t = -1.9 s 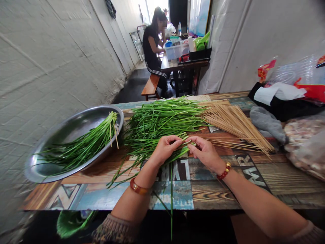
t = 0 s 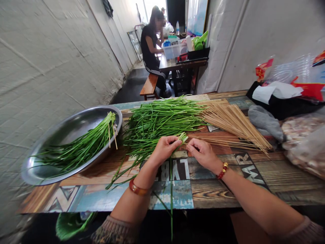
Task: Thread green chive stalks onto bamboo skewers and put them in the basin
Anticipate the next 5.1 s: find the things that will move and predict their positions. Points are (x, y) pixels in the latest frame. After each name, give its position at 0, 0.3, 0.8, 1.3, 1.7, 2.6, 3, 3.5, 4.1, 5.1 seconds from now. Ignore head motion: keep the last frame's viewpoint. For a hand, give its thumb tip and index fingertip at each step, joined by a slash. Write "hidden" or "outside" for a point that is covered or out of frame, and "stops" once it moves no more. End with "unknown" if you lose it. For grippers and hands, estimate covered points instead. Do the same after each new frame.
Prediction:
bamboo skewer: (207, 169) (208, 170) (211, 170) (212, 169) (208, 167) (212, 174) (214, 172) (218, 169) (214, 187) (214, 177)
bunch of skewered green chives: (174, 148) (175, 149) (175, 155) (175, 151) (172, 149) (172, 148) (174, 148) (181, 150) (167, 171) (176, 154)
left hand: (184, 141)/(181, 149) (186, 144)/(183, 152) (171, 132)/(173, 133) (172, 134)/(175, 134) (192, 173)/(194, 170) (143, 174)/(148, 168) (117, 162)/(117, 149) (199, 151)/(196, 141) (177, 166)/(175, 163) (184, 138)/(181, 137)
right hand: (188, 146)/(190, 152) (187, 145)/(189, 152) (188, 151)/(192, 155) (187, 145)/(186, 142) (186, 145)/(187, 145) (196, 142)/(195, 141) (200, 140)/(199, 138) (204, 138)/(202, 135) (186, 156)/(188, 155) (192, 141)/(190, 141)

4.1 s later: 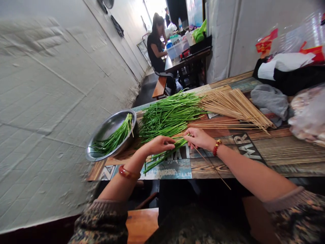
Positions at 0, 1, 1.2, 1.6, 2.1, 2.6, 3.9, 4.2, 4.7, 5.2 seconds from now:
bamboo skewer: (207, 161) (206, 153) (205, 151) (204, 147) (204, 148) stops
bunch of skewered green chives: (169, 150) (175, 137) (177, 136) (179, 136) stops
green chive stalk: hidden (173, 126) (176, 125) (178, 124) (178, 125) (177, 125) (177, 127) (178, 127) (179, 129) hidden
left hand: (175, 146)/(176, 145) (180, 124)/(178, 124) (180, 122)/(181, 124) (183, 123)/(183, 125) (181, 124)/(183, 124) (181, 123)/(182, 124) (181, 125)/(183, 126) (182, 126)/(183, 128) stops
right hand: (183, 139)/(185, 138) (186, 126)/(186, 127) (186, 126)/(186, 127) (187, 128)/(185, 126) (187, 129)/(184, 126) (187, 129)/(184, 126) (186, 129)/(184, 128) (187, 129)/(186, 129) (187, 130)/(185, 122) (186, 130)/(187, 126)

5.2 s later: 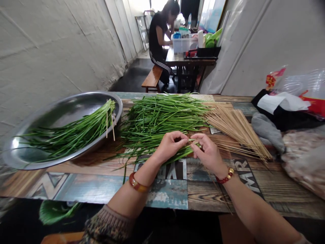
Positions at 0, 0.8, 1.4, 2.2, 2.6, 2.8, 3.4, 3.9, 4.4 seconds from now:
bamboo skewer: (213, 178) (209, 175) (210, 179) (207, 182) (208, 179) (209, 179) stops
green chive stalk: hidden hidden hidden (174, 139) (180, 140) stops
left hand: (189, 141)/(188, 144) (191, 144)/(187, 146) (178, 134)/(179, 135) (180, 138)/(181, 140) (188, 138)/(186, 142) (189, 139)/(187, 141) (188, 139)/(187, 142) (188, 141)/(186, 143) (188, 142)/(187, 146)
right hand: (191, 145)/(191, 139) (193, 141)/(190, 141) (189, 146)/(189, 148) (188, 146)/(187, 146) (190, 144)/(186, 141) (190, 144)/(187, 141) (190, 145)/(187, 142) (190, 145)/(187, 143) (189, 145)/(190, 139)

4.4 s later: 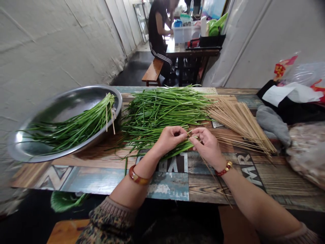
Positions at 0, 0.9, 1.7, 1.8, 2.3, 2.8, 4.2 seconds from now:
bunch of skewered green chives: (178, 149) (177, 150) (177, 142) (178, 142) (177, 145) (176, 149) (179, 147)
left hand: (189, 136)/(187, 139) (189, 138)/(187, 142) (187, 136)/(183, 136) (187, 136)/(183, 136) (187, 134)/(185, 134) (180, 136)/(183, 136) (188, 132)/(187, 134)
right hand: (190, 138)/(191, 132) (189, 138)/(191, 137) (188, 138)/(188, 129) (188, 138)/(188, 129) (189, 135)/(189, 136) (189, 140)/(190, 141) (190, 138)/(186, 134)

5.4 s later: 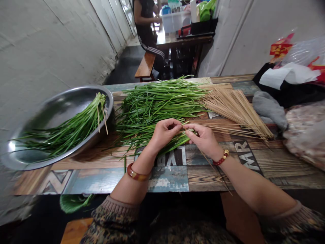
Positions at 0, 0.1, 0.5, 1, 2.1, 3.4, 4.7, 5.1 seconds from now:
bamboo skewer: (210, 163) (210, 163) (210, 163) (211, 164) (211, 162) (209, 160) (202, 155) (201, 154)
bunch of skewered green chives: (175, 142) (175, 142) (175, 142) (175, 143) (174, 142) (175, 138) (171, 136) (171, 136)
left hand: (183, 127)/(183, 128) (183, 127)/(183, 129) (183, 127)/(183, 129) (182, 126)/(182, 129) (181, 128)/(182, 131) (183, 130)/(182, 133) (184, 127)/(181, 137) (184, 127)/(180, 137)
right hand: (185, 132)/(182, 129) (186, 132)/(182, 129) (186, 132)/(182, 129) (186, 132)/(182, 128) (185, 131)/(183, 130) (187, 127)/(185, 125) (182, 133)/(181, 141) (181, 133)/(181, 141)

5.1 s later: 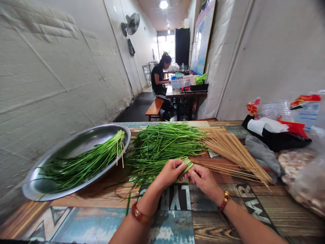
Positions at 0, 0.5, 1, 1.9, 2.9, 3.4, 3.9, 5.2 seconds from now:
bamboo skewer: (208, 195) (207, 200) (216, 202) (219, 216) (218, 210) stops
bunch of skewered green chives: (179, 172) (179, 178) (183, 173) (182, 185) (182, 183) stops
left hand: (191, 165)/(188, 174) (194, 173)/(190, 181) (184, 162)/(184, 172) (180, 168)/(182, 169) (186, 163)/(187, 167) stops
right hand: (188, 170)/(188, 179) (190, 167)/(191, 170) (196, 163)/(196, 165) (190, 172)/(193, 177) (191, 169)/(187, 167) stops

